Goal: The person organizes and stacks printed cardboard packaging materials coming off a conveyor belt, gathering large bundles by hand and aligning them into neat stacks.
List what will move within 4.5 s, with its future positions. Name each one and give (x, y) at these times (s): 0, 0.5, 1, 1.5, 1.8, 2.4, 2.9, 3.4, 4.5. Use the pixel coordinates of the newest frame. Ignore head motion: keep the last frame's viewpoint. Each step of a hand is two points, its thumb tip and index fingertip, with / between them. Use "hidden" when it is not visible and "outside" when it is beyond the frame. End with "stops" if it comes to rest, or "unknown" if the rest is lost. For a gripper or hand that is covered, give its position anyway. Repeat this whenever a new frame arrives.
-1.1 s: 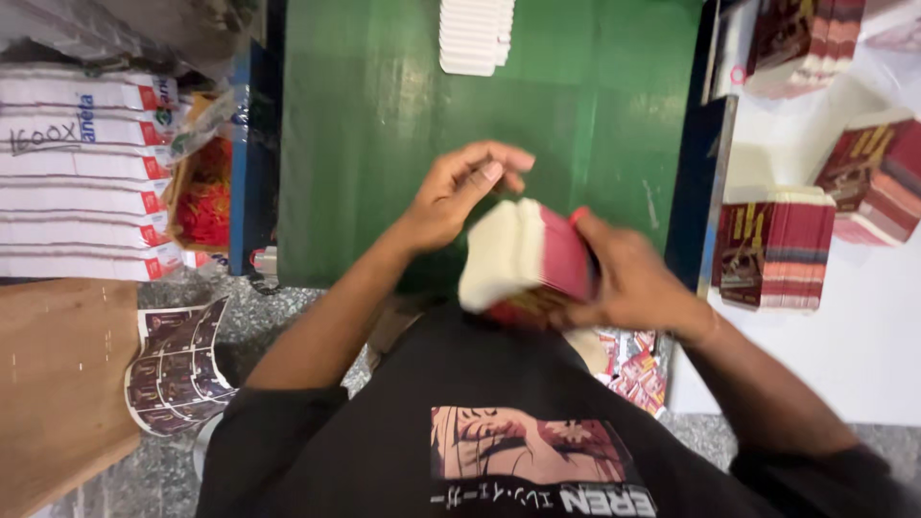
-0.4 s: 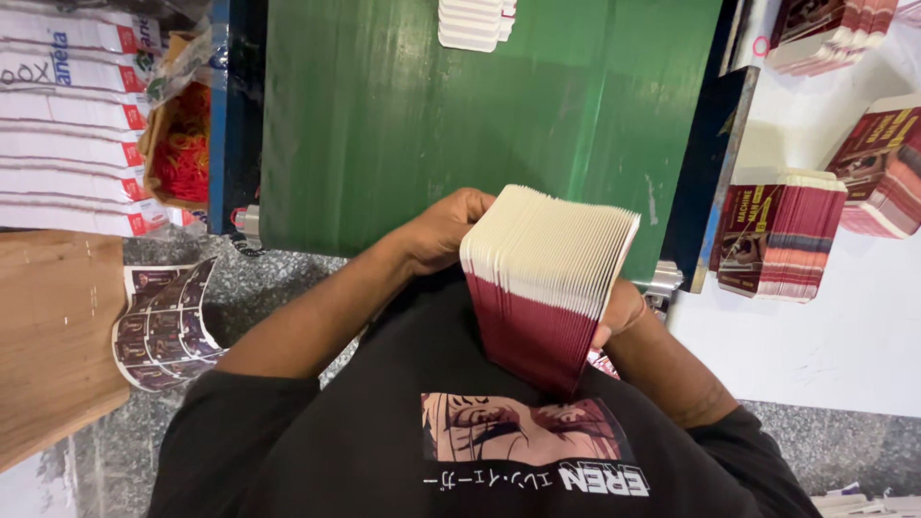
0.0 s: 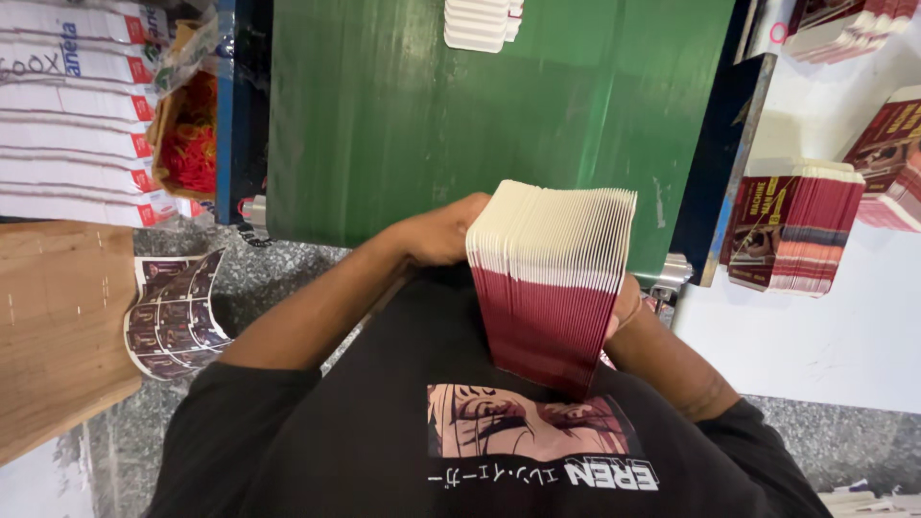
stack of maroon printed cartons: (550, 285) (594, 211) (564, 208) (628, 136) (794, 184) (865, 308) (867, 338) stops
batch of maroon cartons with white flaps: (481, 23) (481, 23) (481, 23) (481, 23) (481, 23) (481, 23) (481, 23) (470, 40) outside
left hand: (513, 252)/(541, 236) (465, 150)/(470, 134) (530, 220)/(573, 180) (574, 237)/(564, 217) (568, 246)/(584, 228) (447, 119)/(450, 108) (415, 121)/(385, 68) (469, 99)/(410, 50) outside
right hand: (584, 270)/(545, 250) (603, 280)/(589, 166) (540, 263)/(581, 168) (632, 152)/(608, 142) (818, 205)/(797, 168) (843, 278)/(875, 303) (634, 153)/(619, 123) (506, 63)/(536, 1) outside

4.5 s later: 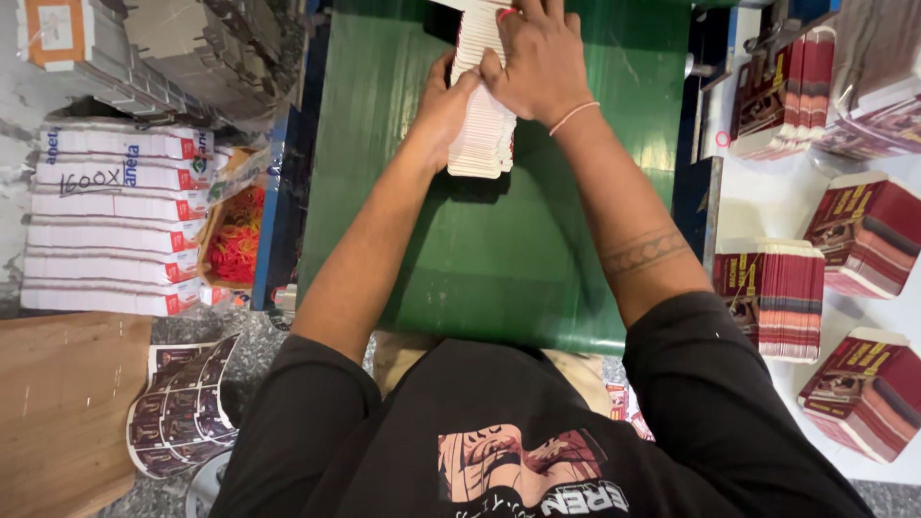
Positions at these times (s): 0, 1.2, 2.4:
batch of maroon cartons with white flaps: (484, 101) (561, 102) (538, 132)
left hand: (475, 68)/(464, 51) (547, 109)/(572, 48) (582, 91)/(552, 101)
right hand: (486, 59)/(508, 34) (602, 98)/(611, 71) (591, 109)/(584, 112)

